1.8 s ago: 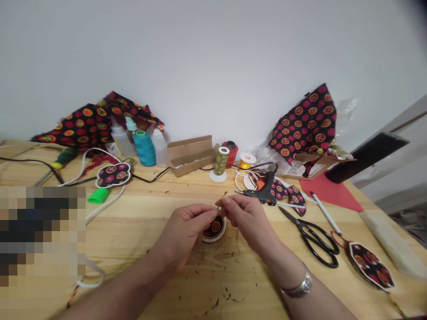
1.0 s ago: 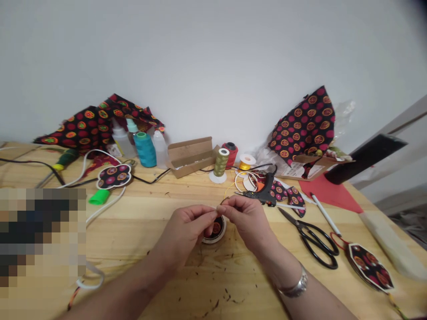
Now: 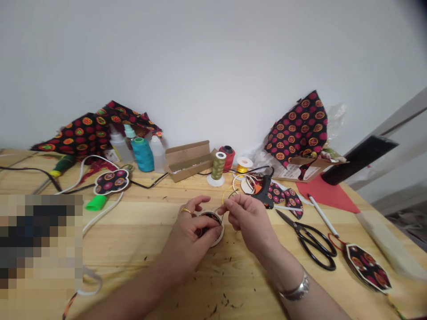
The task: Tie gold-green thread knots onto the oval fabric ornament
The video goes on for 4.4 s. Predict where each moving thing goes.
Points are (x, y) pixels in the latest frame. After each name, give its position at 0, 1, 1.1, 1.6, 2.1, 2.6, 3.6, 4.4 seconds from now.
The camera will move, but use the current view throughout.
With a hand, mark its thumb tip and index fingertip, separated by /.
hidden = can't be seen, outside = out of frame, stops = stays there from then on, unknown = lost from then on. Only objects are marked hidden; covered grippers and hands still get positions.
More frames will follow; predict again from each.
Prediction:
thin gold-green thread: (222, 209) (216, 213) (216, 213) (216, 211) (213, 211) (210, 206) (212, 209) (218, 213)
left hand: (218, 226)/(223, 232) (216, 218)/(222, 225) (217, 218)/(221, 227) (218, 216)/(219, 225) (215, 218)/(217, 223) (210, 209)/(210, 215) (212, 213)/(212, 220) (219, 219)/(222, 227)
right hand: (224, 199)/(229, 207) (213, 212)/(219, 219) (212, 212)/(219, 219) (214, 212)/(219, 218) (211, 212)/(214, 218) (220, 212)/(217, 218) (212, 211)/(214, 208) (214, 208)/(222, 217)

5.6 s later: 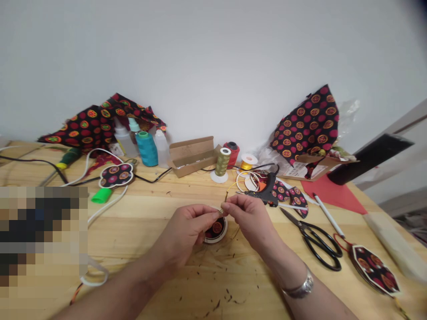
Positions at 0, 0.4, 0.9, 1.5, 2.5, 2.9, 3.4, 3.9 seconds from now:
left hand: (222, 213)/(222, 221) (221, 213)/(221, 223) (218, 208)/(220, 215) (226, 226)/(229, 232) (206, 206)/(205, 189) (222, 218)/(224, 206) (222, 213)/(224, 215) (221, 215)/(223, 218)

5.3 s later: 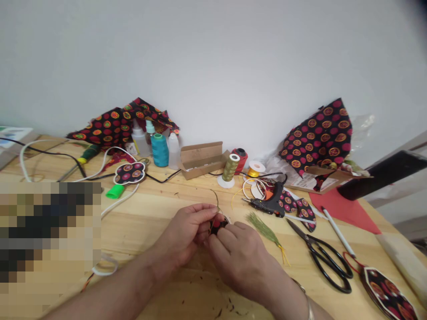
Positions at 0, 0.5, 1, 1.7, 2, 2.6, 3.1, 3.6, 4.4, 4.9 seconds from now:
thin gold-green thread: (218, 204) (221, 204) (224, 208) (222, 206) (221, 207) (227, 208) (228, 212) (230, 212) stops
left hand: (221, 212)/(219, 218) (222, 211)/(220, 214) (225, 212)/(224, 215) (222, 210)/(223, 214) (222, 208)/(221, 212) (228, 213)/(229, 220) (228, 218)/(231, 224) (229, 220)/(229, 228) (229, 219)/(232, 224) (232, 220)/(228, 233)
right hand: (218, 244)/(216, 252) (237, 202)/(235, 199) (222, 218)/(224, 224) (217, 231)/(213, 224) (229, 223)/(234, 238) (233, 205)/(220, 204) (227, 212)/(229, 216) (230, 210)/(233, 219) stops

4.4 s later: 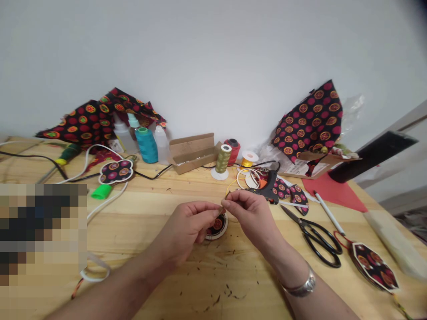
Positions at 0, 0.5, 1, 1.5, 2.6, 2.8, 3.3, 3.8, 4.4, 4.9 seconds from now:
left hand: (222, 210)/(226, 216) (225, 211)/(221, 225) (223, 214)/(220, 223) (220, 220)/(230, 225) (204, 195)/(204, 203) (197, 190)/(198, 186) (221, 210)/(222, 199) (224, 212)/(228, 205) (225, 211)/(223, 209) (224, 212)/(222, 212)
right hand: (222, 203)/(224, 208) (225, 204)/(225, 207) (227, 203)/(224, 206) (227, 201)/(227, 207) (234, 196)/(235, 200) (231, 200)/(231, 204) (224, 207)/(223, 212) (224, 207)/(223, 210) (222, 207)/(222, 212) (221, 210)/(222, 213)

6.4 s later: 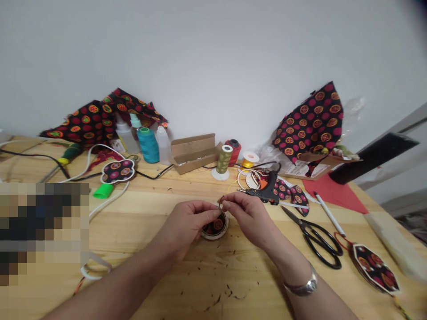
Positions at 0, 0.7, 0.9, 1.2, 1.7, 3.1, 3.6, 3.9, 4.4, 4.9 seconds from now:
thin gold-green thread: (221, 204) (210, 196) (211, 195) (216, 198) (218, 199) (223, 205) (222, 204) (218, 201) (217, 200) (220, 204)
left hand: (223, 211)/(223, 217) (214, 203)/(212, 207) (215, 203)/(210, 205) (219, 205)/(217, 209) (221, 206)/(218, 213) (224, 209)/(223, 218) (224, 209)/(226, 212) (218, 203)/(218, 209) (219, 204)/(219, 209) (223, 208)/(226, 211)
right hand: (225, 203)/(219, 208) (211, 239)/(210, 248) (215, 234)/(214, 243) (233, 191)/(227, 188) (221, 196)/(215, 207) (222, 202)/(225, 207) (221, 203)/(222, 206) (224, 206)/(221, 212) (232, 194)/(223, 192) (217, 207)/(218, 208)

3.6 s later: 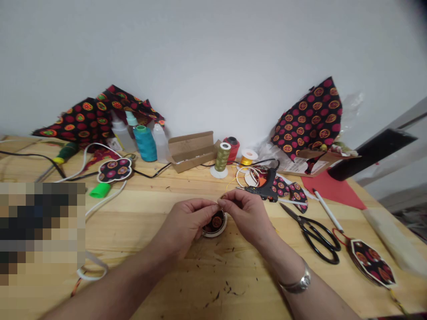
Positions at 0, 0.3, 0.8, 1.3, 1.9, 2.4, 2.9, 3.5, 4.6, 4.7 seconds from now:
left hand: (222, 207)/(224, 210) (216, 201)/(216, 207) (217, 202)/(217, 207) (221, 205)/(224, 209) (223, 209)/(224, 215) (221, 207)/(223, 216) (222, 206)/(223, 214) (221, 206)/(223, 215) (225, 214)/(227, 220) (224, 214)/(228, 220)
right hand: (219, 201)/(220, 204) (222, 204)/(219, 210) (230, 192)/(221, 190) (215, 205)/(216, 206) (219, 200)/(221, 208) (219, 200)/(222, 209) (219, 200)/(221, 208) (218, 203)/(222, 207) (224, 199)/(224, 205) (224, 199)/(223, 204)

